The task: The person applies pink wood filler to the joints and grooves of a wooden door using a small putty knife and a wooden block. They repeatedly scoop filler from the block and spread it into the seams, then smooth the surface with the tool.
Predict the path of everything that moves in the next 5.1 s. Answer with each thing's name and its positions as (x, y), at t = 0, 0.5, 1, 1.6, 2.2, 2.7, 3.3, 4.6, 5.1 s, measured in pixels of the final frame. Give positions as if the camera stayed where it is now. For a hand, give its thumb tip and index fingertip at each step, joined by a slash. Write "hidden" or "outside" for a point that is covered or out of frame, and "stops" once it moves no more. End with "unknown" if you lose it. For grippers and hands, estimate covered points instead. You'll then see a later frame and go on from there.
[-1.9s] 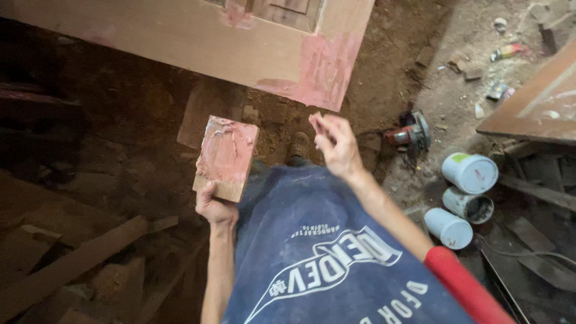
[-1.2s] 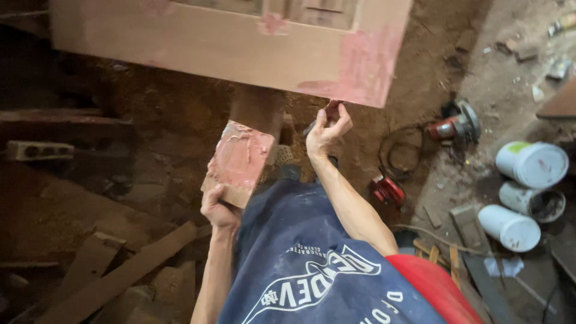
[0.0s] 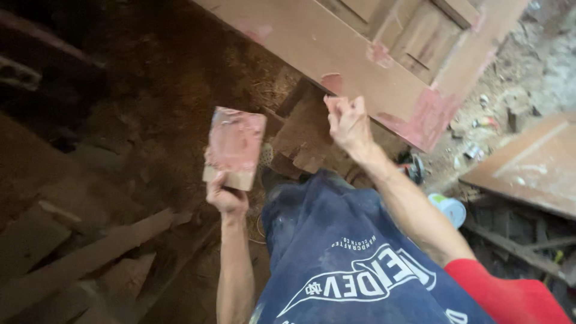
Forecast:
wooden block with pink filler: (235, 148) (231, 150) (229, 147) (209, 152) (203, 171) (278, 167) (392, 239) (551, 94) outside
small putty knife: (337, 97) (341, 106) outside outside (295, 112) (387, 221) (426, 255) outside outside
left hand: (222, 177)/(214, 155) (220, 176)/(208, 153) (218, 175)/(208, 158) (202, 180)/(192, 170) (192, 196)/(182, 179) (253, 188)/(256, 169) (374, 253)/(376, 233) (537, 126)/(515, 102) outside/(561, 63)
right hand: (333, 115)/(336, 104) (338, 113)/(336, 111) (210, 7)/outside outside (289, 114)/(298, 115) (387, 214)/(381, 204) (434, 251)/(424, 242) outside outside

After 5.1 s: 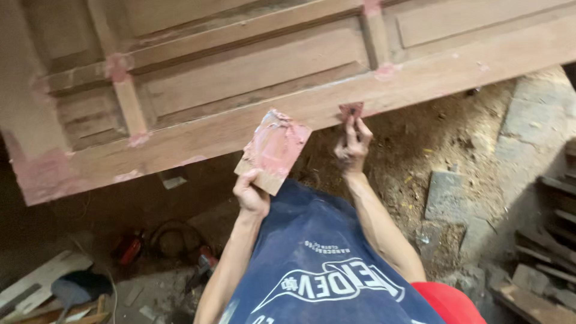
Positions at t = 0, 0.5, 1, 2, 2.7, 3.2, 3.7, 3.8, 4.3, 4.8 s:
wooden block with pink filler: (274, 151) (276, 145) (268, 150) (281, 151) (283, 116) (368, 101) outside outside outside outside
small putty knife: (350, 124) (358, 166) (334, 147) (350, 165) (336, 178) (475, 159) outside outside outside outside
left hand: (254, 171)/(256, 149) (252, 164)/(254, 148) (248, 169)/(251, 161) (261, 167)/(264, 142) (261, 131)/(264, 103) (347, 112)/(349, 93) outside/(569, 41) outside outside outside
right hand: (347, 134)/(351, 117) (359, 165)/(363, 159) (334, 145)/(332, 152) (349, 163)/(346, 163) (331, 176)/(324, 165) (485, 156)/(467, 146) outside outside outside outside

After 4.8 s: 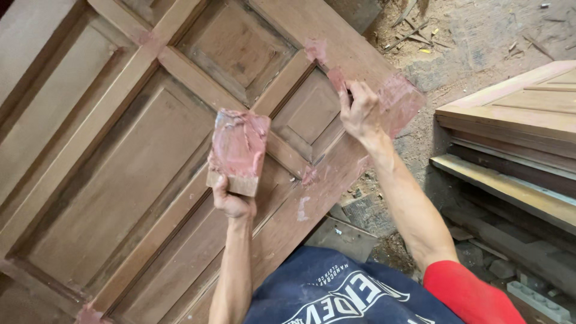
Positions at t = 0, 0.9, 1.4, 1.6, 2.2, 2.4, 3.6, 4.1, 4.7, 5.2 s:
wooden block with pink filler: (239, 151) (249, 145) (252, 147) (253, 145) (254, 143) (255, 138) (211, 65) stops
small putty knife: (345, 91) (335, 68) (336, 65) (330, 65) (321, 83) (322, 92) outside outside outside outside
left hand: (225, 177)/(216, 149) (231, 169)/(230, 146) (235, 168)/(234, 146) (234, 168)/(233, 145) (235, 167)/(234, 143) (236, 160)/(234, 141) (202, 98)/(200, 85) (203, 93)/(197, 79) (208, 91)/(201, 78) (207, 90)/(201, 77)
right hand: (342, 87)/(343, 84) (340, 73)/(340, 70) (338, 71)/(338, 63) (330, 79)/(327, 69) (322, 86)/(321, 79) (317, 96)/(319, 95) outside outside outside outside

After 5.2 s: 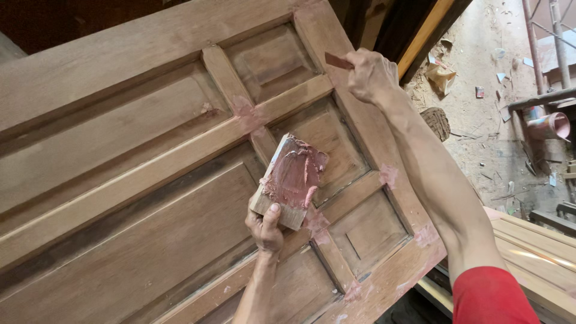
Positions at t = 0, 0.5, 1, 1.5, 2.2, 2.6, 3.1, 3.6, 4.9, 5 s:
wooden block with pink filler: (289, 181) (292, 179) (291, 178) (293, 185) (267, 156) (270, 151) (271, 148) (272, 149) outside outside
small putty knife: (347, 64) (342, 56) (340, 54) (354, 66) (336, 112) (298, 42) (295, 39) (297, 34) outside outside
left hand: (274, 206)/(266, 186) (277, 205)/(269, 187) (276, 204)/(268, 186) (276, 210)/(270, 192) (255, 182)/(245, 165) (255, 176)/(246, 157) (258, 173)/(249, 155) (259, 175)/(249, 156) outside outside
right hand: (359, 67)/(342, 60) (338, 56)/(348, 57) (342, 55)/(350, 57) (352, 72)/(357, 69) (328, 112)/(329, 111) (300, 57)/(295, 41) (299, 51)/(290, 37) (296, 49)/(292, 35) outside/(354, 314) outside

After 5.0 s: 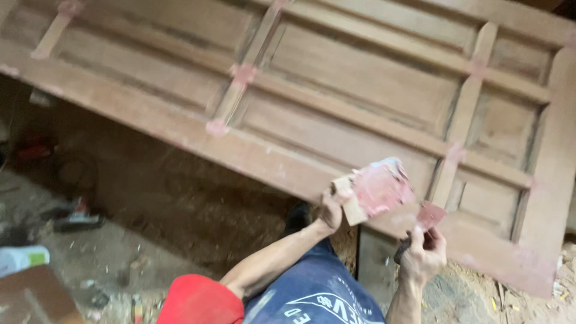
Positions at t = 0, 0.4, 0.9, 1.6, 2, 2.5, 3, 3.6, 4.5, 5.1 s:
wooden block with pink filler: (373, 191) (273, 172) (241, 151) (278, 125) (276, 127) (275, 117) (278, 114) (293, 119) (240, 162) (182, 167)
small putty knife: (421, 228) (306, 202) (260, 182) (331, 171) (318, 99) (283, 63) (291, 69) (284, 76) (302, 144) (246, 155)
left hand: (347, 194)/(352, 182) (250, 184)/(253, 173) (218, 166)/(225, 152) (258, 136)/(261, 128) (256, 138)/(259, 129) (260, 127)/(264, 124) (265, 124)/(270, 120) (283, 126)/(289, 128) (222, 178)/(230, 179) (161, 188)/(166, 174)
right hand: (419, 228)/(426, 225) (303, 213)/(306, 196) (257, 192)/(262, 174) (328, 175)/(330, 165) (314, 102)/(318, 96) (287, 68)/(280, 62) (281, 62)/(289, 71) (275, 74)/(281, 79) (299, 135)/(296, 135) (242, 160)/(246, 154)

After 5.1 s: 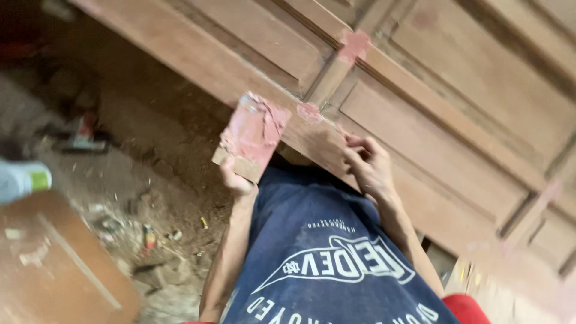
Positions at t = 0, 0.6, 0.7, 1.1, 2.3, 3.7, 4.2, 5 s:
wooden block with pink filler: (252, 137) (264, 108) (265, 111) (265, 107) (263, 113) (261, 113) (258, 110) (255, 108)
small putty knife: (351, 144) (334, 149) (333, 147) (337, 143) (358, 145) (359, 155) (350, 156) (354, 124)
left hand: (229, 161)/(232, 142) (232, 119)/(243, 101) (234, 119)/(245, 102) (236, 116)/(247, 105) (233, 123)/(240, 107) (232, 127)/(237, 114) (229, 123)/(235, 109) (226, 120)/(233, 106)
right hand: (347, 151)/(348, 142) (323, 161)/(330, 147) (321, 159)/(326, 144) (328, 153)/(331, 140) (365, 153)/(357, 141) (345, 160)/(329, 133) (331, 159)/(322, 131) (347, 119)/(337, 116)

